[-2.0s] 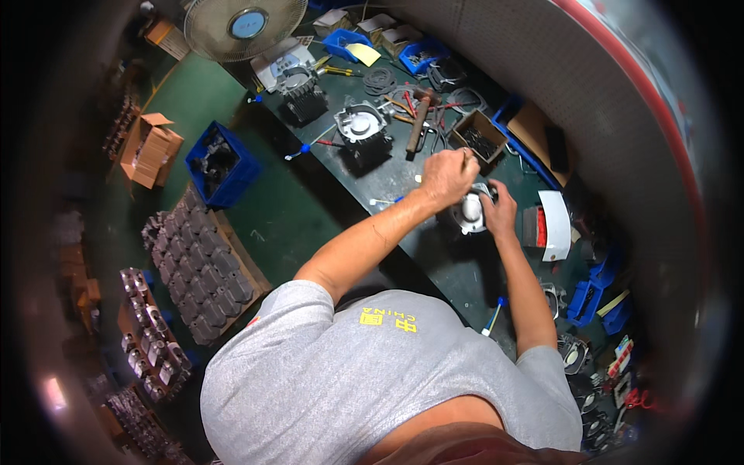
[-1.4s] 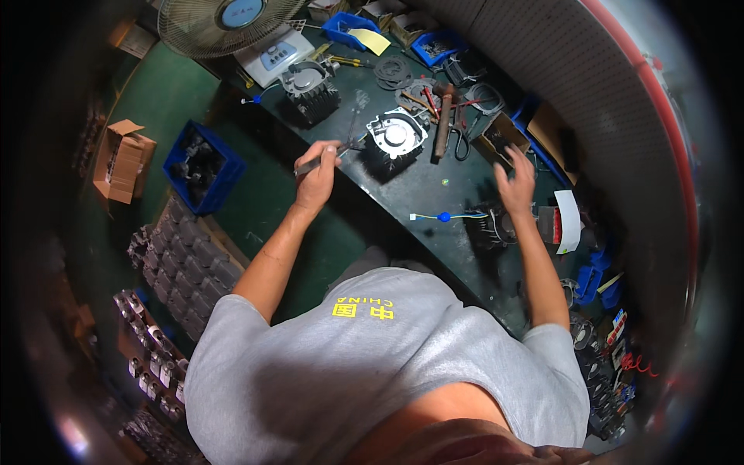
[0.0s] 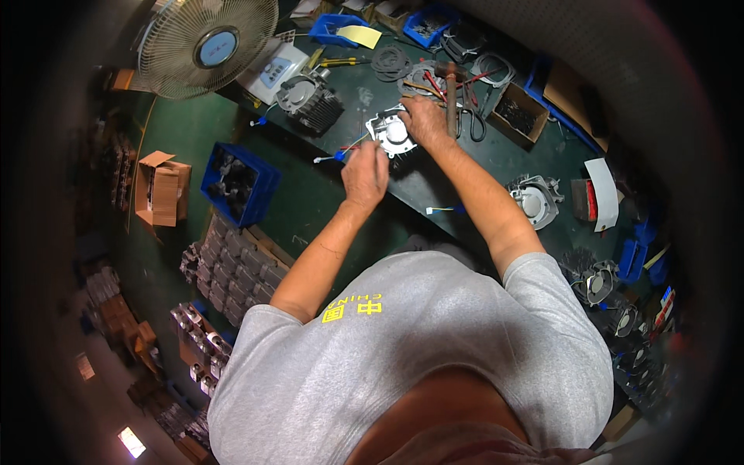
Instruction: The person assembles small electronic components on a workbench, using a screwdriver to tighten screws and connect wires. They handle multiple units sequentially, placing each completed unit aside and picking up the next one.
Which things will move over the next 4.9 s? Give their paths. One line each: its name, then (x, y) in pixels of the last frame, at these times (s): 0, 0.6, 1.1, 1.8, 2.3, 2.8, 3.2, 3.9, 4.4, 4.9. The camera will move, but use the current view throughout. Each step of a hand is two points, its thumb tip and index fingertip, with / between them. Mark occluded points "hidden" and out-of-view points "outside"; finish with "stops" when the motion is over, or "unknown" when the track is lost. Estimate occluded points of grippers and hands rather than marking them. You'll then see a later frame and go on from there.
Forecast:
metal vernier caliper: (377, 151) (357, 129) (357, 113) (366, 159) (357, 120) (348, 108) (376, 161) (356, 108) (365, 127) (358, 155)
left hand: (382, 151)/(379, 144) (362, 122)/(361, 127) (363, 107)/(360, 115) (372, 149)/(372, 143) (363, 113)/(361, 121) (358, 106)/(361, 116) (379, 152)/(378, 141) (361, 104)/(363, 113) (369, 127)/(372, 129) (367, 143)/(371, 137)

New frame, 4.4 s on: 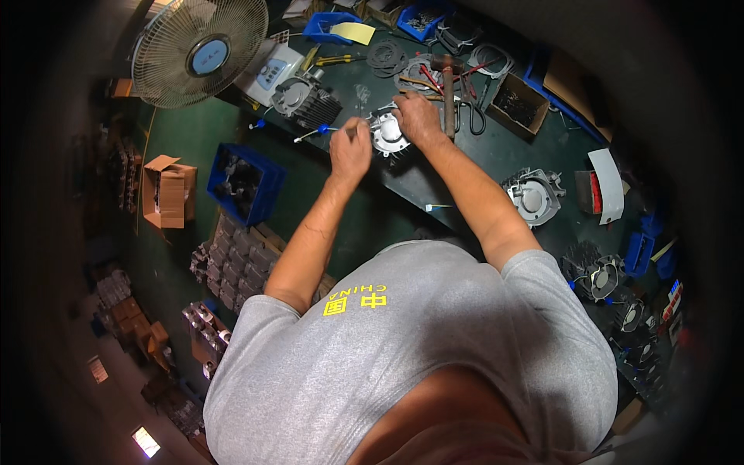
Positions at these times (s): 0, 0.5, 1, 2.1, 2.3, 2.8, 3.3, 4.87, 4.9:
metal vernier caliper: (359, 127) (354, 155) (351, 101) (350, 104) (353, 105) (369, 157) (348, 103) (365, 163) (362, 163)
left hand: (364, 127)/(367, 128) (362, 143)/(366, 136) (354, 94)/(360, 109) (355, 98)/(360, 111) (354, 99)/(358, 113) (371, 153)/(371, 140) (354, 98)/(359, 111) (370, 154)/(370, 141) (367, 152)/(369, 140)

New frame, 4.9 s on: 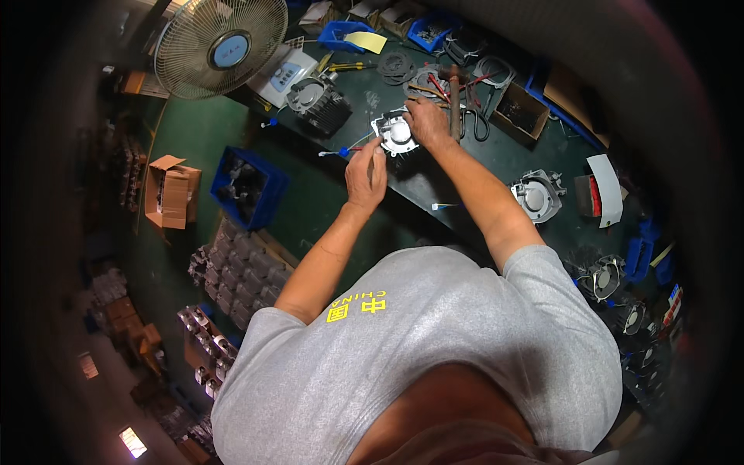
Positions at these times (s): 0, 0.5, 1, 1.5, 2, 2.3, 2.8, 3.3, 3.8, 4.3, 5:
metal vernier caliper: (373, 160) (364, 102) (363, 114) (361, 115) (362, 113) (364, 123) (369, 141) (355, 122) (314, 150) (310, 139) (277, 105)
finned silver motor with wires: (398, 135) (398, 134) (400, 137) (399, 135) (397, 134) (396, 136) (399, 139) (396, 136) (387, 131) (387, 128) (381, 125)
left hand: (378, 149)/(380, 139) (367, 96)/(369, 109) (368, 115)/(369, 118) (366, 107)/(369, 124) (364, 104)/(365, 118) (366, 112)/(366, 125) (375, 129)/(373, 138) (357, 109)/(364, 114) (307, 139)/(322, 143) (301, 127)/(317, 129) (275, 98)/(281, 102)
right hand: (407, 117)/(409, 108) (405, 117)/(408, 109) (404, 120)/(405, 111) (402, 118)/(402, 109) (404, 117)/(404, 105) (405, 119)/(405, 107) (404, 121)/(403, 109) (406, 119)/(406, 107) (415, 118)/(417, 106) (416, 120)/(421, 108) (313, 91)/(313, 75)

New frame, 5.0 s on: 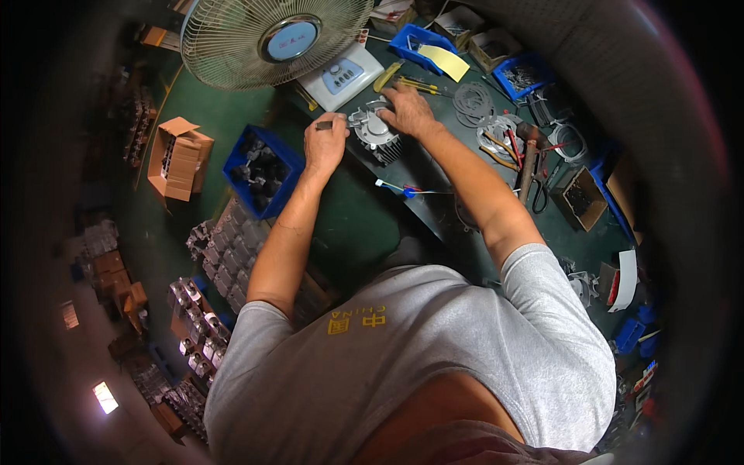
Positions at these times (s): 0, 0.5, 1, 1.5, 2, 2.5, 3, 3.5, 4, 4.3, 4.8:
metal vernier caliper: (338, 123) (335, 100) (347, 121) (345, 140) (430, 201) (445, 231) (442, 236) (446, 182) (448, 163) (454, 152) (451, 151)
left hand: (339, 116)/(343, 118) (342, 92)/(345, 105) (346, 112)/(348, 117) (347, 129)/(360, 128) (436, 195)/(441, 192) (454, 225)/(455, 211) (453, 229)/(453, 212) (456, 179)/(449, 183) (459, 156)/(449, 163) (465, 147)/(458, 159) (464, 136)/(457, 152)
right hand: (381, 112)/(384, 91) (384, 108)/(385, 98) (386, 108)/(387, 100) (458, 112)/(468, 97) (486, 173)/(494, 162) (479, 178)/(487, 164) stops

